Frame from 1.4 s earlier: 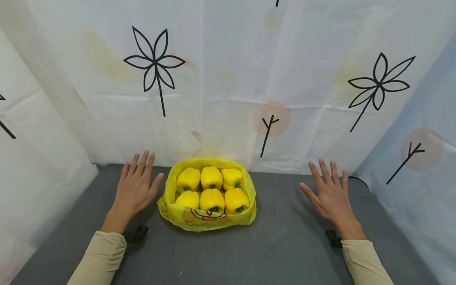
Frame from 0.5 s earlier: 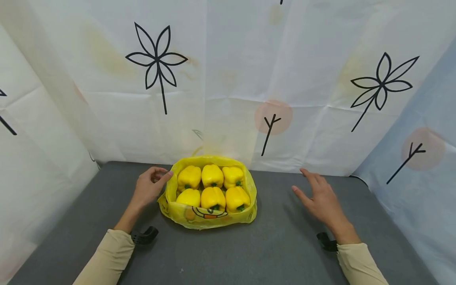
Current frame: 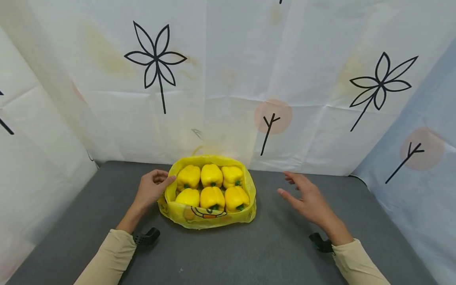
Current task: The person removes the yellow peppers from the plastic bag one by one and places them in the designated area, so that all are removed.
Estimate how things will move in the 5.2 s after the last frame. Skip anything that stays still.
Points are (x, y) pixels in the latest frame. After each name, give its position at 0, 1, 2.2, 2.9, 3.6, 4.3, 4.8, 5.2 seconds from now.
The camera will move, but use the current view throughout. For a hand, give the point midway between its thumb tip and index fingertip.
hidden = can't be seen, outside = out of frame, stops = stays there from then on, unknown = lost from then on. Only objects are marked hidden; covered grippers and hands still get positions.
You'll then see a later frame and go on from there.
yellow bell pepper: (237, 199) (237, 199) (237, 198) (237, 197) (237, 191) (240, 179) (252, 171) (261, 170)
right hand: (281, 182) (238, 189) (234, 198) (235, 197) (237, 189) (241, 177) (253, 169) (262, 167)

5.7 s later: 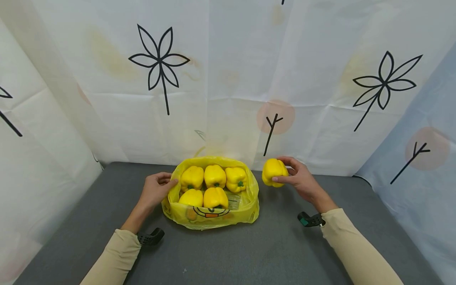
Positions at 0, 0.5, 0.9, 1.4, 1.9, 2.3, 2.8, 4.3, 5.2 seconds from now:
right hand: (274, 169) (275, 174) (273, 176) (272, 175) (272, 174) (273, 174) (278, 170) (261, 167) (229, 178)

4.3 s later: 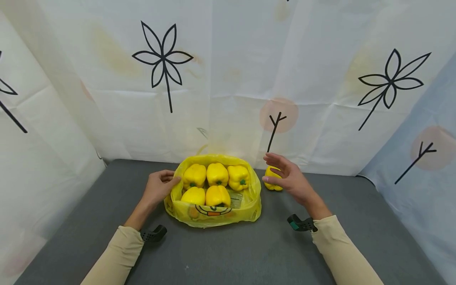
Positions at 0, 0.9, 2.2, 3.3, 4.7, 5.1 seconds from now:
yellow bell pepper: (218, 196) (218, 196) (218, 196) (217, 198) (223, 190) (234, 181)
right hand: (264, 166) (232, 177) (219, 191) (217, 198) (222, 188) (234, 178)

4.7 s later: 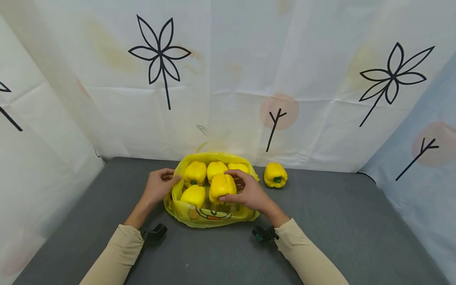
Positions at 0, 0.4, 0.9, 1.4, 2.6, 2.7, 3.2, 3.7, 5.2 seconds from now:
yellow bell pepper: (222, 188) (234, 179) (253, 169) (266, 165) (302, 168) (303, 170) (303, 173) (301, 174) (297, 176)
right hand: (221, 186) (233, 176) (253, 166) (266, 164) (302, 164) (303, 165) (303, 168) (301, 170) (299, 172)

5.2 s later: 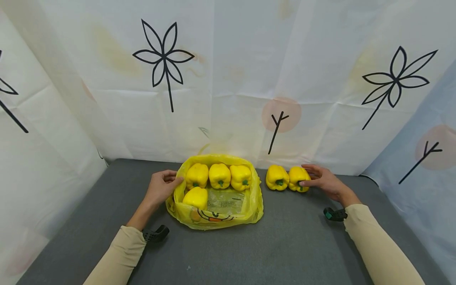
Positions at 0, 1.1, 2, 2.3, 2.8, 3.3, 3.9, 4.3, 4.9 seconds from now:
right hand: (301, 174) (313, 173) (301, 176) (294, 178) (282, 184) (272, 184) (263, 182) (258, 179) (246, 177)

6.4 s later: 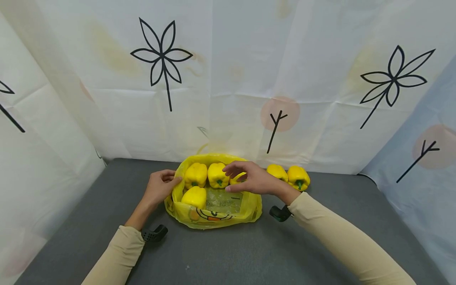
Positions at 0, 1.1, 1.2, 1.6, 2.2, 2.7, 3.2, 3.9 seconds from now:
right hand: (223, 181) (209, 190) (209, 190) (207, 190) (203, 192) (199, 195) (196, 196) (195, 197)

